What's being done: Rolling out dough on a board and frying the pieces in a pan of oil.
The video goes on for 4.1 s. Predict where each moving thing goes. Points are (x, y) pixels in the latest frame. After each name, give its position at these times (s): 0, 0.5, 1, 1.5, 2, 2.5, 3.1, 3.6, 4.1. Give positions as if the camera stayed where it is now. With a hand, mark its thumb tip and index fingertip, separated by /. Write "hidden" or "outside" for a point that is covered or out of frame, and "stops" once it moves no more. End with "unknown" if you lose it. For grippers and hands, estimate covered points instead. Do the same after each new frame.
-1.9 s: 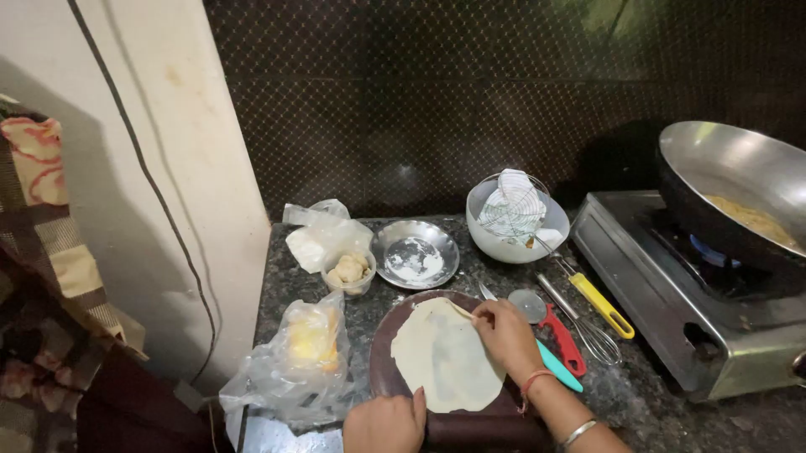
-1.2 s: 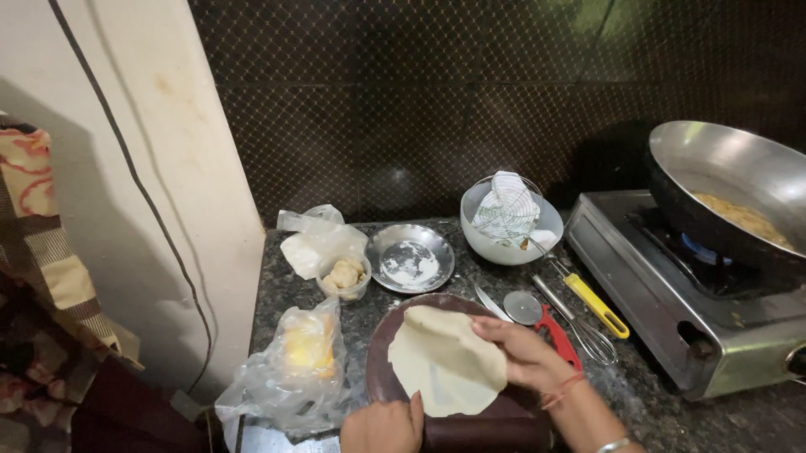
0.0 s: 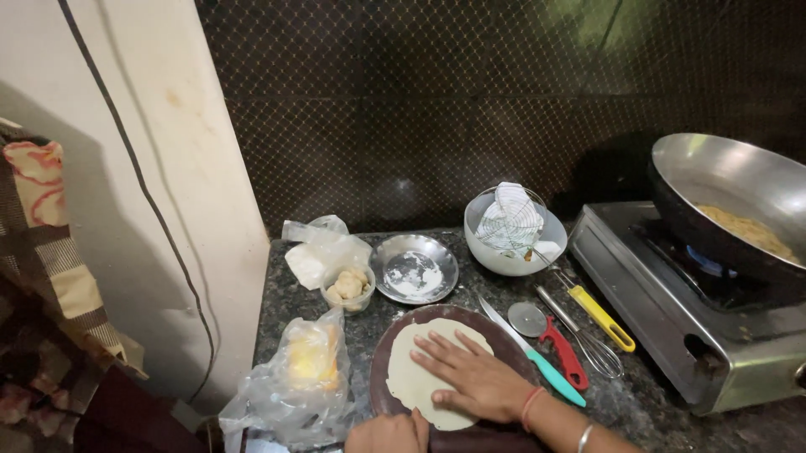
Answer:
flat round dough sheet: (436, 367) (443, 370) (442, 371) (456, 283) (448, 362) (445, 359) (457, 378) (467, 384) (467, 384)
dark wooden rolling pin: (485, 443) (486, 438) (486, 440) (490, 441) (485, 441) (486, 444) (485, 444) (457, 351) (462, 370)
left hand: (418, 416)/(403, 437) (417, 412)/(402, 435) (419, 413)/(402, 438) (418, 417)/(402, 437) (415, 415)/(399, 434) (415, 419)/(401, 438) (412, 417)/(395, 437) (393, 336)/(380, 363) (399, 373)/(376, 346)
right hand: (432, 395)/(414, 350) (456, 329)/(459, 314) (462, 341)/(469, 336) (470, 294)/(454, 285) (488, 346)/(484, 328) (477, 317)/(472, 317) (532, 372)/(506, 388) (526, 340)/(525, 336) (530, 363)/(528, 330)

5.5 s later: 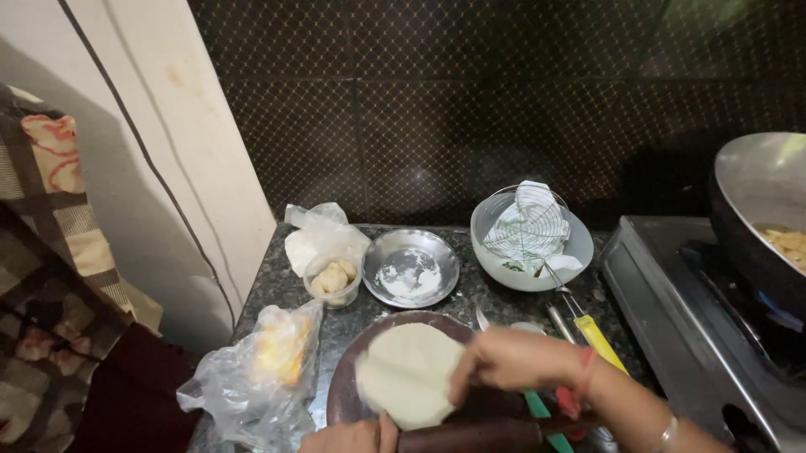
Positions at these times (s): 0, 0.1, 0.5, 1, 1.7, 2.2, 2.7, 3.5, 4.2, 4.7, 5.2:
flat round dough sheet: (412, 374) (420, 391) (420, 391) (420, 391) (420, 391) (421, 397) (452, 380) (438, 394) stops
dark wooden rolling pin: (469, 438) (466, 442) (408, 364) (416, 376) (439, 447) outside outside (439, 404) (442, 416) (434, 386) (435, 383)
left hand: (387, 420)/(364, 437) (385, 426)/(366, 446) (334, 351)/(325, 370) (353, 369)/(344, 357) (363, 443)/(354, 445) (393, 438)/outside (393, 446)/outside (370, 380)/(358, 394) unknown
right hand: (472, 385)/(453, 399) (507, 388)/(484, 399) (461, 318)/(471, 316) (477, 335)/(480, 330) (501, 395)/(507, 392) (450, 360)/(453, 347) (467, 316)/(450, 309) (498, 370)/(508, 372) (504, 385)/(509, 379) (502, 346)/(513, 346) (499, 338)/(503, 335)

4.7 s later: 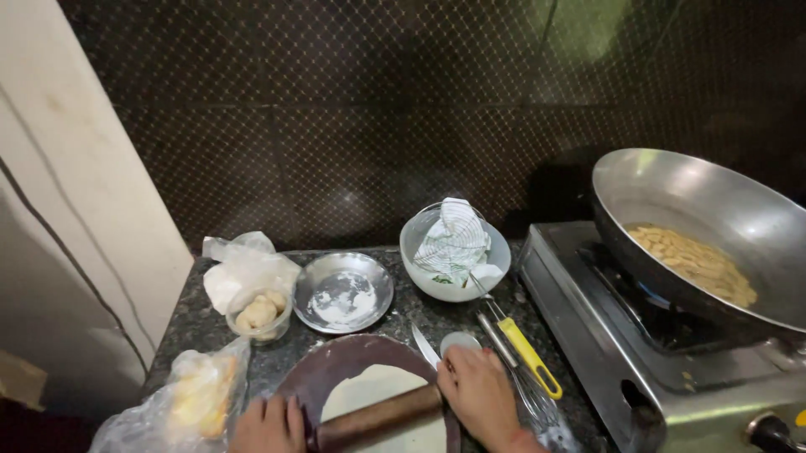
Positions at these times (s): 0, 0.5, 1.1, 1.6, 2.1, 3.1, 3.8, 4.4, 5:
dark wooden rolling pin: (379, 419) (378, 417) (396, 429) (396, 429) hidden hidden hidden hidden hidden
wire skimmer with yellow handle: (452, 242) (452, 242) (452, 247) (512, 146) (706, 160) (723, 220) (710, 264) (696, 243) (708, 251)
batch of small golden dough pieces: (691, 263) (691, 263) (691, 263) (691, 263) (691, 263) (710, 282) (674, 282) (707, 285) (698, 291)
left hand: (295, 401)/(285, 406) (296, 393)/(280, 392) (331, 358)/(310, 343) (375, 312)/(355, 298) (505, 264)/(478, 255) (499, 296)/(473, 287) (492, 307)/(468, 300) (492, 311)/(465, 308) (498, 309)/(473, 304)
right hand: (441, 367)/(451, 365) (438, 360)/(441, 356) (497, 326)/(506, 307) (659, 274)/(647, 254) outside outside outside outside outside

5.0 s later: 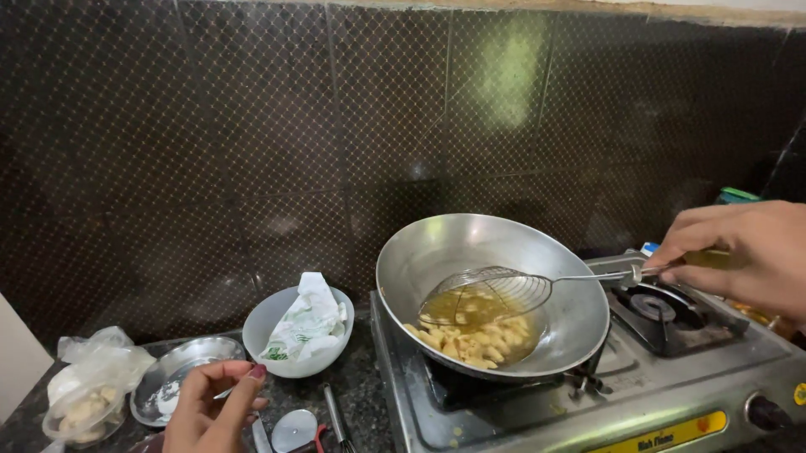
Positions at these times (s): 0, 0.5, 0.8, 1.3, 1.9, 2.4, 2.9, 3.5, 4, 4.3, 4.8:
wire skimmer with yellow handle: (486, 297) (485, 321) (483, 300) (492, 258) (508, 274) (464, 278) (469, 296) (483, 294) (505, 245) (476, 263) (476, 275)
batch of small golden dough pieces: (474, 336) (482, 325) (484, 314) (475, 318) (470, 315) (457, 322) (465, 324) (475, 311) (473, 317) (476, 321) (474, 326)
left hand: (256, 375)/(243, 371) (259, 378)/(247, 377) (256, 384)/(244, 382) (252, 386)/(241, 383) (254, 387)/(241, 385) stops
right hand: (662, 281)/(656, 273) (644, 312)/(637, 304) (620, 298)/(610, 285) (621, 279)/(607, 265) (622, 294)/(616, 286) (599, 308)/(592, 297) (647, 301)/(637, 294) (627, 298)/(617, 291) (623, 264)/(620, 258) (590, 282)/(588, 275) (635, 290)/(622, 288)

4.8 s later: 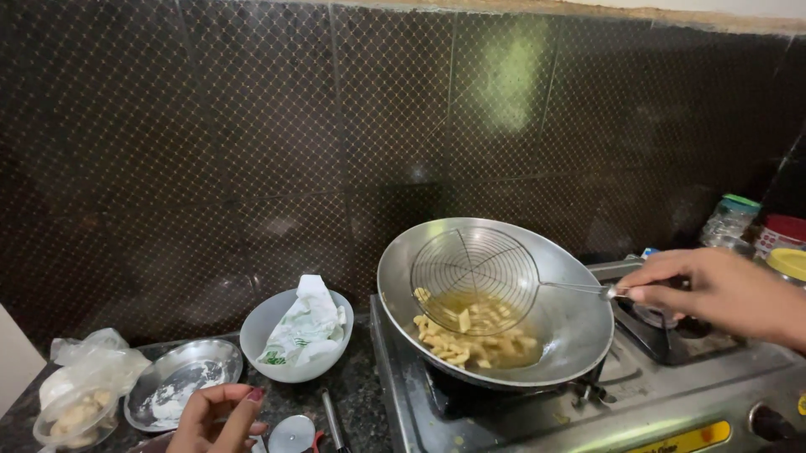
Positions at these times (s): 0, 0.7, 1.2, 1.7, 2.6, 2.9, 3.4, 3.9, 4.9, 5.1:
wire skimmer with yellow handle: (475, 281) (494, 306) (482, 251) (473, 288) (492, 253) (452, 279) (488, 318) (481, 282) (475, 285) (479, 298)
batch of small golden dough pieces: (472, 332) (480, 322) (475, 318) (478, 319) (477, 319) (479, 327) (478, 324) (480, 311) (475, 331) (475, 322)
right hand: (634, 298)/(621, 296) (636, 316)/(626, 307) (609, 288)/(596, 269) (599, 288)/(568, 267) (619, 273)/(598, 256) (578, 295)/(560, 281) (637, 312)/(622, 307) (607, 296)/(588, 281) (616, 301)/(603, 293) (620, 305)/(608, 297)

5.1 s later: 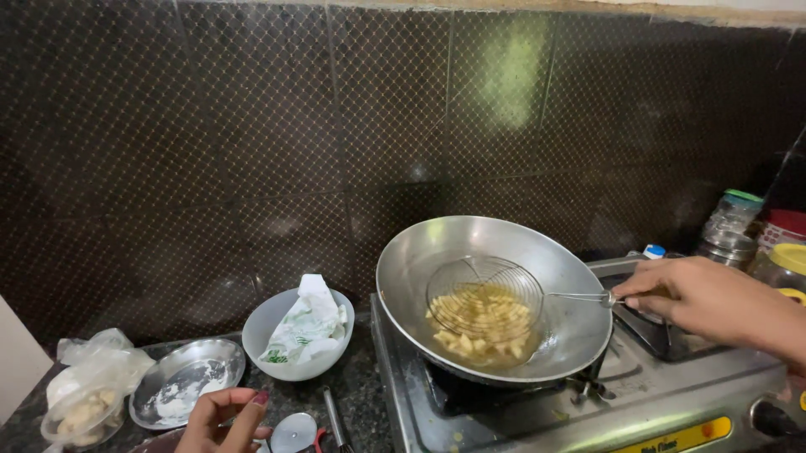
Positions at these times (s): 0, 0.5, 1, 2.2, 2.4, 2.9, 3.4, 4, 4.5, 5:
dark wooden rolling pin: hidden hidden hidden outside outside outside outside outside (180, 414) (186, 414)
wire skimmer with yellow handle: (484, 298) (484, 284) (482, 237) (336, 300) (293, 313) stops
batch of small golden dough pieces: (480, 323) (482, 325) (480, 305) stops
left hand: (256, 399)/(241, 399) (253, 399)/(239, 398) (245, 407)/(233, 405) outside outside unknown
right hand: (628, 306)/(616, 298) (626, 307)/(611, 299) (626, 287)/(617, 271) (378, 358)/(390, 340) (268, 378)/(280, 355) (225, 394)/(227, 394) (178, 382)/(183, 377) outside outside outside

